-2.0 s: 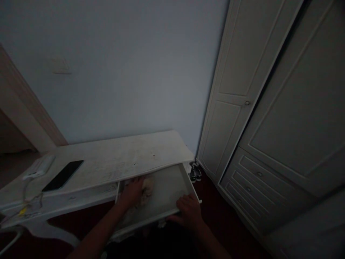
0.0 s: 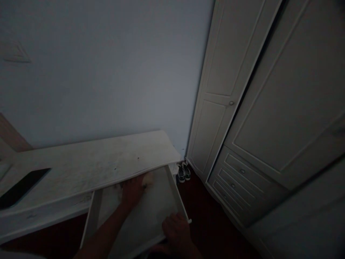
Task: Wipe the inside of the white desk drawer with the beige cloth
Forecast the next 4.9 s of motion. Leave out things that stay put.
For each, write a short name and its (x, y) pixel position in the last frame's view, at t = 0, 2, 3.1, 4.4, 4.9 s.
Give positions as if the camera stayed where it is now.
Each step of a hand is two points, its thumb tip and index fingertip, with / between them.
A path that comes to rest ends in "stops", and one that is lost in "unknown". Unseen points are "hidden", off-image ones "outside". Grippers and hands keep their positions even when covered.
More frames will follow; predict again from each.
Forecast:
beige cloth: (137, 183) (71, 244) (76, 237) (136, 188) (161, 188)
white desk drawer: (135, 213) (139, 212) stops
left hand: (141, 186)/(144, 173) (73, 236)/(80, 239) (111, 242)/(119, 227) (148, 183)/(145, 174) (170, 198)/(170, 186)
right hand: (147, 250)/(164, 230) (153, 243)/(164, 221) (148, 248)/(163, 225) (154, 225)/(164, 224) unknown

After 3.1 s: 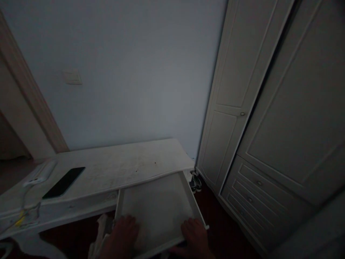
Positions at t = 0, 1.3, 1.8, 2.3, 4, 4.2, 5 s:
beige cloth: (103, 232) (153, 191) (175, 195) (173, 213) (174, 206) (170, 210) (142, 201)
left hand: (132, 242)/(138, 229) (164, 188)/(161, 179) (185, 205)/(184, 193) (184, 227)/(185, 224) (191, 221)/(190, 216) (187, 226)/(185, 224) (151, 197)/(152, 185)
right hand: (168, 250)/(181, 230) (172, 229)/(181, 230) unknown

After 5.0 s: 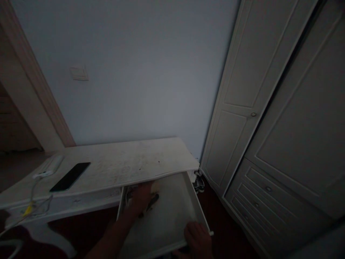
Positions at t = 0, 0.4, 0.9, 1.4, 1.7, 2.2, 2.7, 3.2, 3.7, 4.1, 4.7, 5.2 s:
beige cloth: (144, 199) (173, 213) (143, 216) (161, 194) (176, 213) (140, 230) (163, 198) (156, 227) (149, 200) (160, 204) (152, 192) (164, 192)
left hand: (153, 195)/(154, 184) (187, 224)/(185, 214) (152, 221)/(153, 205) (173, 195)/(169, 182) (190, 224)/(188, 214) (144, 234)/(151, 219) (172, 199)/(172, 187) (163, 234)/(166, 223) (153, 196)/(154, 186) (168, 201)/(168, 187) (131, 222)/(140, 208) (133, 221)/(138, 221)
right hand: (174, 252)/(184, 230) (174, 251)/(182, 230) (173, 249)/(183, 232) (174, 251)/(182, 232) (173, 252)/(182, 230) (171, 252)/(183, 234) (172, 251)/(184, 234) (172, 252)/(183, 234) (172, 250)/(182, 234) (160, 221)/(164, 200) (135, 196)/(142, 183) (160, 195)/(164, 180)

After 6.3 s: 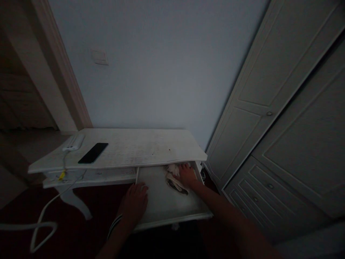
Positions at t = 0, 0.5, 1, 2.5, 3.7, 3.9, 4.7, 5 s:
beige cloth: (177, 178) (156, 195) (169, 175) (158, 201) (180, 173) (180, 175) (154, 200) (159, 178)
left hand: (143, 194)/(147, 189) (146, 185)/(150, 181) (145, 182)/(148, 184) (147, 178)/(148, 176) (145, 179)/(148, 176) (145, 179)/(148, 176) (145, 177)/(147, 176) (146, 178)/(148, 180)
right hand: (173, 178)/(176, 165) (151, 199)/(148, 179) (169, 178)/(168, 166) (152, 201)/(152, 184) (180, 171)/(183, 163) (181, 176)/(182, 168) (146, 199)/(147, 183) (158, 173)/(160, 166)

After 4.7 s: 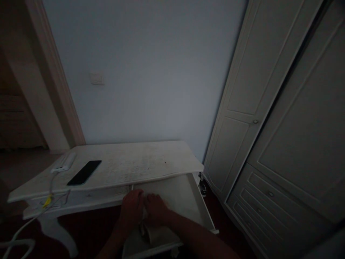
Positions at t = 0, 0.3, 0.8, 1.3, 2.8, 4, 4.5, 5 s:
beige cloth: (151, 222) (155, 195) (169, 215) (168, 213) (167, 193) (155, 225) (166, 197) (176, 198)
left hand: (141, 194)/(143, 193) (142, 196)/(143, 198) (156, 219)/(164, 196) (160, 205)/(167, 194) (167, 193)/(167, 183) (153, 229)/(159, 208) (170, 197)/(169, 184) (176, 199)/(176, 186)
right hand: (142, 221)/(143, 202) (154, 188)/(156, 181) (165, 219)/(163, 196) (170, 215)/(169, 197) (179, 242)/(179, 228) (178, 234)/(182, 234) (178, 235)/(181, 233) (177, 235)/(180, 231)

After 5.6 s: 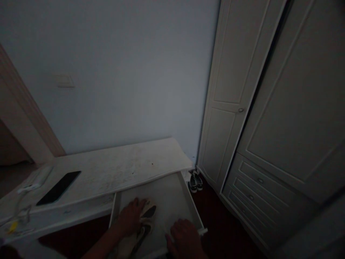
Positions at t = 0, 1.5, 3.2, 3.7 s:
beige cloth: (140, 224) (143, 219) (152, 235) (156, 225)
left hand: (137, 225)/(145, 201) (140, 217)/(147, 198) (146, 238)/(155, 216) (154, 224)/(160, 207)

